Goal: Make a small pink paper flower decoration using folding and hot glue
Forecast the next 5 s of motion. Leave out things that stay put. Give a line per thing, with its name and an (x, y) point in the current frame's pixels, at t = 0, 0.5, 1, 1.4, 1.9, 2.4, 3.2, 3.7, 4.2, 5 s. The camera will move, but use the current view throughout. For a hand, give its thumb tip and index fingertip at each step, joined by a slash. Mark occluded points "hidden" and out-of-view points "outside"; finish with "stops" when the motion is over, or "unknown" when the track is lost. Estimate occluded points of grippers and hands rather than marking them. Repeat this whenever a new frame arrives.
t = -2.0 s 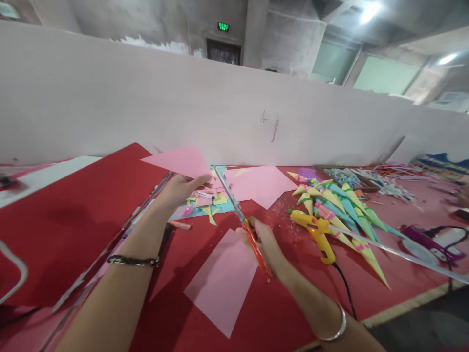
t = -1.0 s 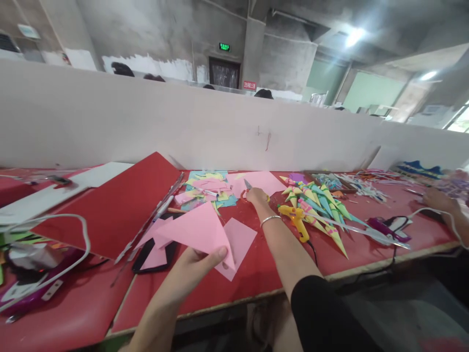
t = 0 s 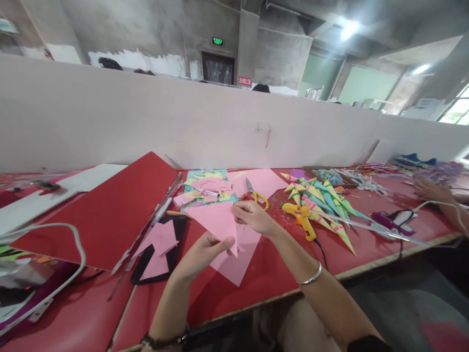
pink folded paper triangle: (217, 221) (198, 220) (203, 223) (229, 224) (237, 230) (238, 237) (241, 240) (241, 240) (244, 245) (240, 246)
left hand: (238, 239)/(236, 257) (219, 232)/(215, 253) (219, 235)/(221, 239) (228, 239)/(227, 239) (241, 249)/(235, 223) (239, 256)/(235, 233) (243, 256)/(234, 224) (244, 255)/(238, 230) (249, 264)/(245, 232) (249, 266)/(250, 260)
right hand: (229, 208)/(240, 220) (213, 181)/(214, 189) (217, 185)/(209, 187) (235, 226)/(235, 227) (231, 238)/(231, 231) (230, 251)/(228, 228) (236, 264)/(232, 226) (244, 255)/(240, 219) (245, 266)/(245, 239) (248, 259)/(243, 244)

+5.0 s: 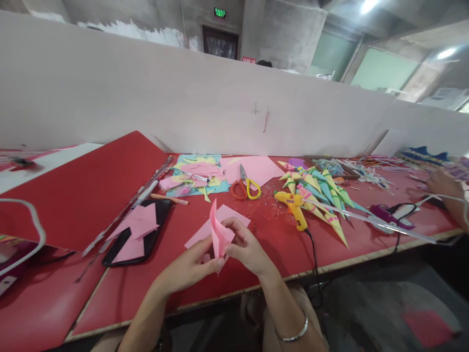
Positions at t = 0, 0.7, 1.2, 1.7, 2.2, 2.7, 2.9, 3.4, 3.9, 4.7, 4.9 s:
pink folded paper triangle: (219, 235) (209, 233) (208, 246) (221, 261) (218, 255) (217, 254) stops
left hand: (226, 256)/(231, 249) (194, 225)/(197, 227) (189, 242)/(191, 218) (207, 293)/(219, 261) (198, 268)/(204, 272) (197, 258)/(198, 269) (197, 255)/(196, 269) (199, 251)/(194, 269) (200, 250)/(195, 264) (184, 265)/(200, 256) (182, 266)/(201, 260)
right hand: (221, 250)/(222, 232) (236, 239)/(219, 234) (229, 244)/(221, 246) (240, 259)/(232, 261) (233, 258)/(233, 268) (234, 247)/(232, 258) (234, 248)/(232, 256) (235, 247)/(233, 254) (234, 244)/(234, 252) (234, 244)/(233, 248) (233, 244)/(232, 248)

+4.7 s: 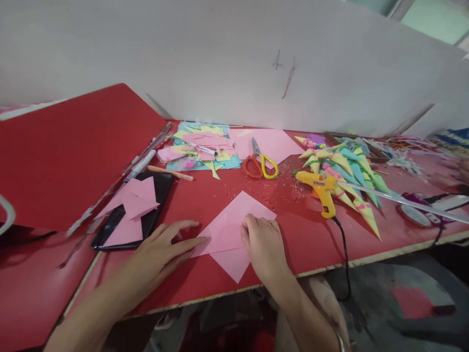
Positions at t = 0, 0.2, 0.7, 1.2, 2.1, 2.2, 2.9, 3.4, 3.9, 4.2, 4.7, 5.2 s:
pink folded paper triangle: (225, 235) (224, 235) (221, 234) (222, 236) (227, 234) (226, 235) (231, 235) (244, 244) (242, 252) (243, 245) (234, 260) (231, 259)
left hand: (189, 250)/(207, 239) (186, 250)/(209, 244) (182, 249)/(209, 240) (186, 250)/(208, 240) (183, 255)/(205, 241) (189, 254)/(206, 241) (215, 240)/(223, 237) (235, 236)/(236, 247) (212, 233)/(208, 246) (170, 231)/(175, 227) (219, 249)/(221, 252) (210, 248)/(209, 253)
right hand: (245, 227)/(244, 231) (245, 227)/(243, 231) (208, 268)/(202, 256) (218, 266)/(217, 259) (253, 241)/(249, 234) (241, 256)/(234, 237) (243, 235)/(240, 241) (248, 241)/(240, 245) (259, 232)/(255, 243) (264, 225)/(262, 236) (238, 245)/(233, 249) (255, 240)/(254, 249)

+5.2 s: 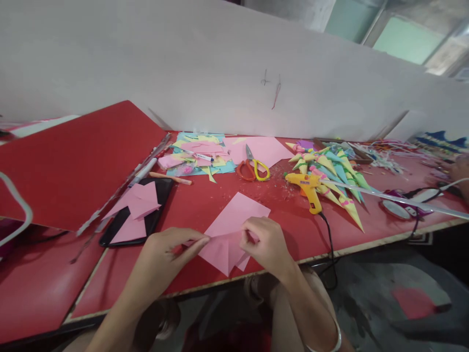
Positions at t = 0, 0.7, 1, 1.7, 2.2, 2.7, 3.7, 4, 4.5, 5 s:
pink folded paper triangle: (226, 250) (218, 246) (218, 230) (224, 228) (233, 223) (233, 229) (230, 244) (230, 244) (232, 244) (232, 235)
left hand: (206, 240)/(206, 246) (198, 232)/(195, 237) (215, 238)/(214, 243) (218, 234)/(204, 250) (217, 231)/(212, 250) (219, 237)/(211, 259) (232, 269)/(205, 256) (231, 270)/(211, 250) (235, 258)/(221, 251) (206, 231)/(210, 233)
right hand: (248, 233)/(247, 242) (245, 226)/(239, 229) (246, 219)/(244, 221) (236, 228)/(235, 240) (239, 226)/(238, 238) (237, 229)/(239, 211) (215, 284)/(223, 216) (215, 285)/(223, 215) (220, 274)/(224, 213) (249, 226)/(246, 210)

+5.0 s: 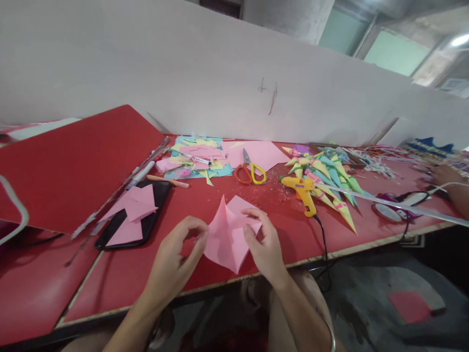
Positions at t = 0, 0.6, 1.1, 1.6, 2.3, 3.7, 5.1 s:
pink folded paper triangle: (229, 238) (231, 232) (212, 224) (220, 220) (220, 215) (223, 226) (213, 238)
left hand: (202, 234)/(206, 236) (202, 246)/(209, 241) (184, 225)/(182, 228) (198, 228)/(187, 242) (218, 229)/(214, 236) (221, 242)/(220, 249) (224, 238)/(227, 247)
right hand: (245, 229)/(242, 213) (255, 219)/(250, 211) (235, 234)/(235, 231) (243, 224)/(244, 225) (240, 222)/(245, 214) (225, 240)/(219, 240) (233, 229)/(242, 232)

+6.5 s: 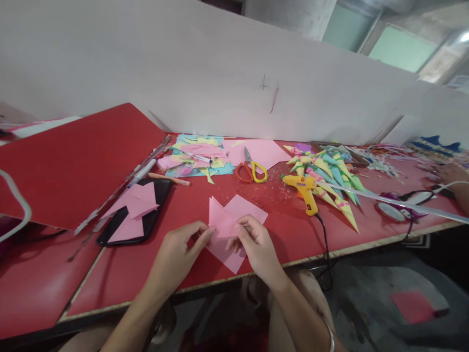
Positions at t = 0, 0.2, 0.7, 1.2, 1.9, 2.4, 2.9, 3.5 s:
pink folded paper triangle: (221, 221) (220, 222) (227, 227) (226, 231) (225, 233) (227, 226) (234, 229) (231, 232)
left hand: (213, 230)/(207, 246) (206, 226)/(201, 239) (219, 236)/(215, 247) (224, 240)/(213, 256) (221, 238)/(209, 255) (211, 228)/(214, 231) (217, 227)/(221, 223) (211, 228)/(214, 230)
right hand: (235, 224)/(235, 232) (230, 232)/(232, 239) (229, 233)/(238, 247) (229, 232)/(239, 248) (229, 233)/(234, 244) (237, 228)/(232, 227) (244, 227)/(237, 220) (246, 255)/(230, 225)

